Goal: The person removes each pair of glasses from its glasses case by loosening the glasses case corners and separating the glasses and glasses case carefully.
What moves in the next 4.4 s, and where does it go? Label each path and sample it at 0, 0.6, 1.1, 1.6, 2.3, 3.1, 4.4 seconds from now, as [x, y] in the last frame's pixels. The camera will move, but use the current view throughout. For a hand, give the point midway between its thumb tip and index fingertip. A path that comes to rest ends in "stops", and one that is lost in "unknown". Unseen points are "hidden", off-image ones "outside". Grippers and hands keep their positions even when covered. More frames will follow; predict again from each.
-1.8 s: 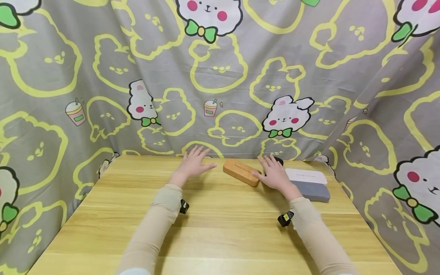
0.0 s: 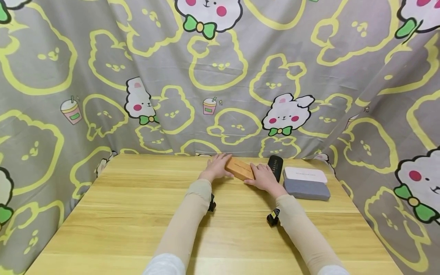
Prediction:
orange-brown glasses case: [240, 169] [240, 169] [240, 170] [241, 171] [244, 173] [253, 179] [288, 190]
right hand: [248, 173] [247, 174] [247, 173] [248, 174] [251, 175] [263, 182] [297, 192]

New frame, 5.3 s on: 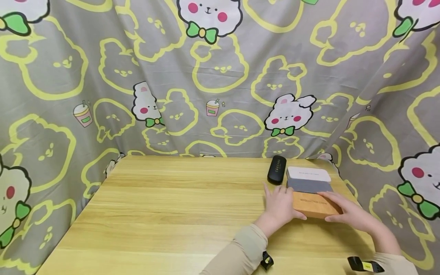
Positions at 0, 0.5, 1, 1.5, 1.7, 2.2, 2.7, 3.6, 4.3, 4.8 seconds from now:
orange-brown glasses case: [314, 205] [321, 213] [325, 217] stops
left hand: [301, 205] [309, 215] [312, 219] [314, 220] [312, 219] stops
right hand: [323, 205] [331, 215] [333, 218] stops

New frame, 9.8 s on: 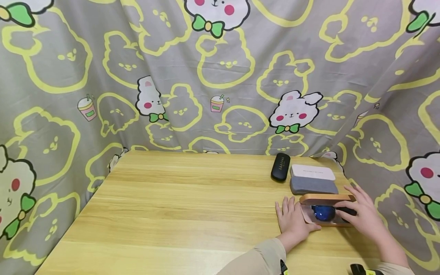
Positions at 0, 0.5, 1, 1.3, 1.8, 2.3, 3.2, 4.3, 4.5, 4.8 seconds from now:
black sunglasses with blue lenses: [335, 213] [341, 216] [345, 221] [346, 225] [345, 231] [343, 236] [338, 239] stops
right hand: [339, 212] [345, 215] [349, 221] [349, 225] [348, 232] [347, 235] [341, 237] [340, 236] [340, 236] [343, 234]

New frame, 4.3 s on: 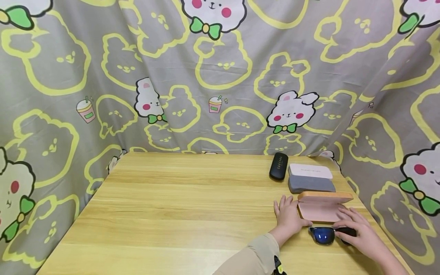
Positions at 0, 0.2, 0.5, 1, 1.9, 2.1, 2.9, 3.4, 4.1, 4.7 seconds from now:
right hand: [337, 233] [338, 233] [340, 230] [341, 221] [340, 199] [338, 195] [330, 187] [329, 192] [328, 194] [327, 198]

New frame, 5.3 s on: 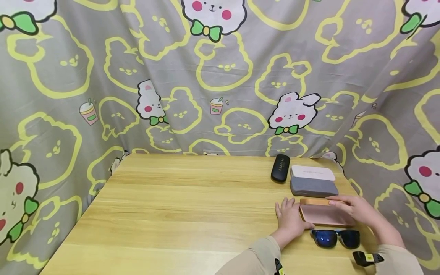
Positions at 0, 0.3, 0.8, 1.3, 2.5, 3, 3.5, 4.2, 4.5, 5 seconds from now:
right hand: [331, 203] [332, 204] [332, 205] [333, 206] [334, 209] [333, 210] stops

